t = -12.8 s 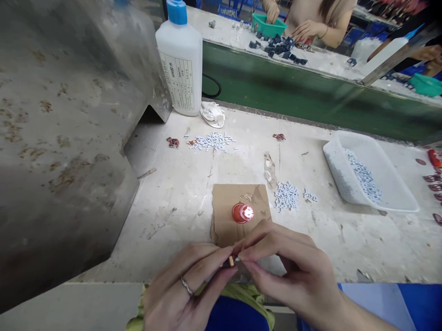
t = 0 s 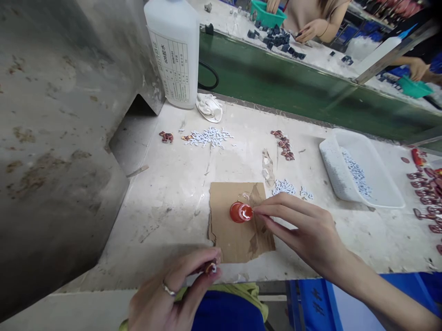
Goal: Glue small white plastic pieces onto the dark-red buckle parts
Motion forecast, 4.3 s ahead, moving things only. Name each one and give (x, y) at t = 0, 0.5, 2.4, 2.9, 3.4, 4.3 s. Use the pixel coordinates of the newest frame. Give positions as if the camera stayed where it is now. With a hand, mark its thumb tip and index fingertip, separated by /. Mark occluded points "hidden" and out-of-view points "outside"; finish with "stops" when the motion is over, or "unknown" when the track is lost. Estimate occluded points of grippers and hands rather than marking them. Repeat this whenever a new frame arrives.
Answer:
dark-red buckle part: (211, 267) (225, 260) (265, 130) stops
dark-red buckle part: hidden hidden hidden hidden (215, 268) (231, 261)
small white plastic piece: (252, 212) (249, 254) hidden hidden hidden hidden
small white plastic piece: hidden hidden hidden (271, 198) (251, 214) (239, 258)
left hand: (212, 260)/(218, 250) (226, 257)/(222, 255) unknown
right hand: (265, 216)/(254, 215) (259, 250)/(250, 257) (279, 172)/(273, 168) (280, 200)/(274, 202) (261, 214)/(254, 217) (246, 262)/(245, 271)

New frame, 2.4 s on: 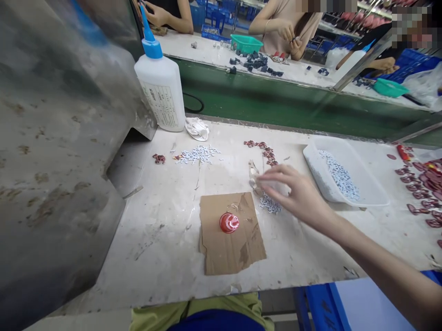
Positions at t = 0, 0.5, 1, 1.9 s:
dark-red buckle part: hidden hidden (202, 279) (216, 270)
small white plastic piece: hidden (258, 207) (237, 224) (221, 266)
right hand: (263, 182)/(258, 178) (267, 208)/(261, 210) (246, 224)/(239, 227) (228, 270)/(223, 277)

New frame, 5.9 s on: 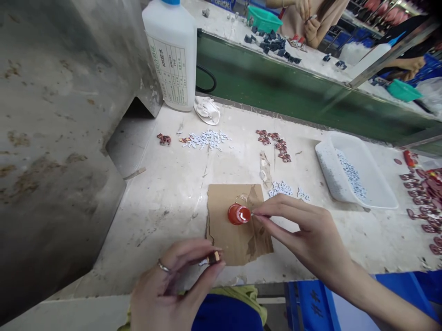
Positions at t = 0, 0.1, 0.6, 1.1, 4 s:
dark-red buckle part: (214, 257) (212, 253) (228, 254) (236, 253) (293, 138)
small white plastic piece: (252, 214) (250, 214) (254, 227) (245, 251) hidden
left hand: (217, 254)/(207, 246) (216, 254)/(211, 248) (227, 253)/(233, 252) (233, 255)/(240, 255) unknown
right hand: (261, 215)/(254, 218) (259, 215)/(251, 217) (262, 229)/(258, 233) (250, 253)/(248, 262) (267, 214)/(259, 216)

